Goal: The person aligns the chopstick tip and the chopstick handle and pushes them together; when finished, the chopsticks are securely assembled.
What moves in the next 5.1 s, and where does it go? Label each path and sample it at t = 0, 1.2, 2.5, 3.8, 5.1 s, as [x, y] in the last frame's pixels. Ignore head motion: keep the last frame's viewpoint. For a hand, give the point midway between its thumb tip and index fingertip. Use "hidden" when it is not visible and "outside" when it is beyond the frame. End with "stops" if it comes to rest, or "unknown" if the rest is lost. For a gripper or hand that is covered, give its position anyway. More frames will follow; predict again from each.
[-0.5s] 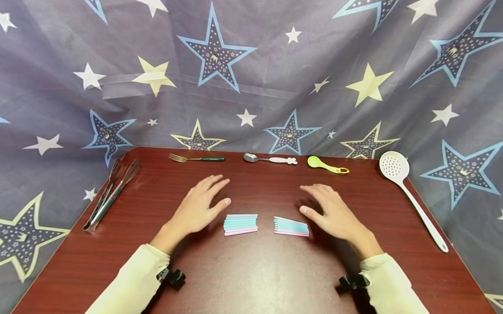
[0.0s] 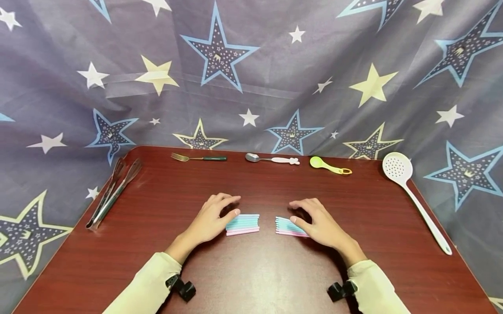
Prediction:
lavender-blue chopstick handle: [245, 215] [244, 216] [248, 193] [253, 201] [252, 205]
lavender-blue chopstick tip: [288, 220] [290, 220] [292, 200] [286, 202] [283, 206]
left hand: [235, 204] [238, 216] [242, 194] [248, 200] [250, 205]
right hand: [285, 211] [283, 222] [283, 200] [274, 203] [272, 207]

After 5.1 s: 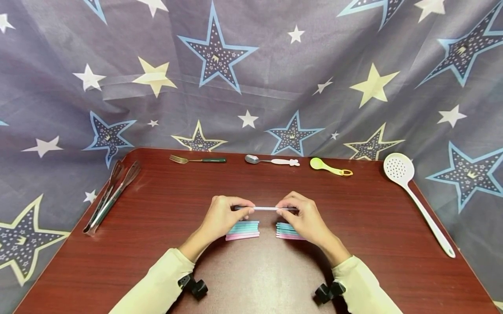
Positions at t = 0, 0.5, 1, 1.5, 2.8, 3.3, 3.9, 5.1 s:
lavender-blue chopstick handle: [251, 208] [252, 203] [230, 189] [213, 176] stops
lavender-blue chopstick tip: [283, 208] [285, 206] [264, 191] [242, 172] [238, 172] stops
left hand: [250, 208] [246, 203] [222, 189] [206, 176] [202, 171] [221, 189] [236, 217] [238, 221]
right hand: [271, 210] [275, 207] [285, 207] [285, 223] stops

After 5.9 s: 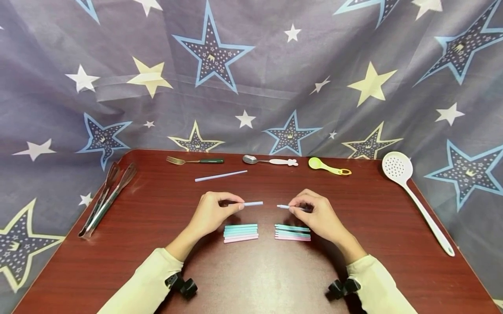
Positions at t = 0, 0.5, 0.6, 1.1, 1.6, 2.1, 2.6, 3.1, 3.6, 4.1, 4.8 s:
lavender-blue chopstick handle: [246, 204] [249, 205] [249, 205] [250, 207] [251, 208] [250, 211] [250, 210] [238, 205] [212, 191] [209, 185] [211, 184]
lavender-blue chopstick tip: [293, 208] [286, 204] [286, 206] [284, 207] [283, 208] [282, 210] [282, 210] [272, 203] [243, 186] [235, 181] [235, 178]
left hand: [240, 204] [243, 204] [243, 205] [243, 206] [245, 208] [246, 210] [246, 210] [231, 205] [209, 191] [203, 185] [204, 183]
right hand: [284, 208] [276, 206] [276, 206] [275, 208] [273, 209] [273, 210] [272, 210] [282, 206] [285, 220] [284, 227] [284, 227]

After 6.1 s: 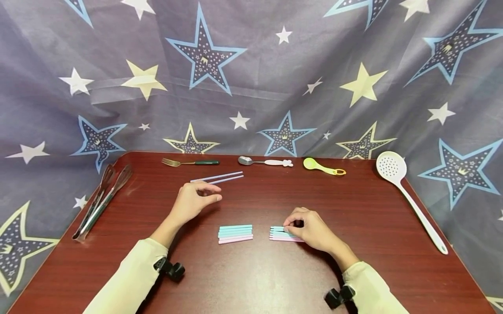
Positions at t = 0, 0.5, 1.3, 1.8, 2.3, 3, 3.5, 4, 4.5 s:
teal chopstick handle: [236, 226] [236, 226] [236, 226] [236, 229] [234, 225] [243, 202] [249, 202] stops
teal chopstick tip: [283, 228] [283, 228] [283, 228] [284, 227] [287, 223] [289, 205] [286, 203] [282, 205] [281, 206]
left hand: [216, 193] [227, 219] [230, 229] [230, 229] [229, 224] [237, 202] [242, 201] stops
right hand: [279, 228] [279, 227] [279, 227] [279, 227] [281, 222] [282, 205] [279, 203] [276, 206] [275, 207]

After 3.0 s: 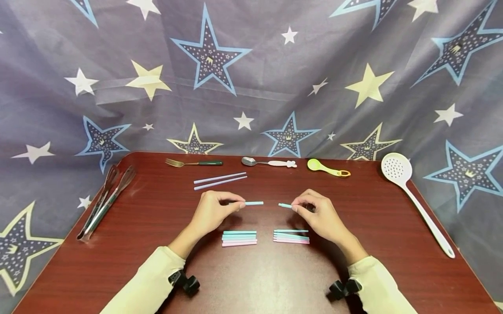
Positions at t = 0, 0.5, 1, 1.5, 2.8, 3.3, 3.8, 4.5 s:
teal chopstick tip: [294, 207] [291, 205] [287, 207] [286, 208] [287, 209] [286, 209] stops
left hand: [241, 203] [247, 202] [248, 204] [249, 205] [252, 207] [253, 209] [253, 211] [247, 208]
right hand: [286, 207] [283, 205] [280, 208] [279, 208] [277, 209] stops

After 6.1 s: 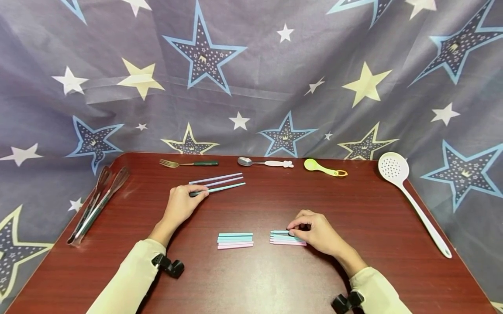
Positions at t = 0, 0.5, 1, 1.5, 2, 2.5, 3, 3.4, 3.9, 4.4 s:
teal chopstick handle: [236, 234] [236, 234] [236, 234] [236, 234] [236, 234] [236, 234] [236, 235] [236, 235] [233, 228] [237, 208]
teal chopstick tip: [286, 232] [286, 230] [287, 230] [287, 230] [287, 230] [287, 229] [286, 229] [287, 229] [288, 226] [284, 212]
left hand: [205, 190] [205, 192] [205, 192] [212, 198] [227, 224] [232, 236] [232, 236] [232, 236] [229, 227] [233, 208]
right hand: [283, 230] [283, 230] [283, 230] [283, 230] [283, 230] [283, 229] [283, 229] [283, 229] [283, 226] [280, 213]

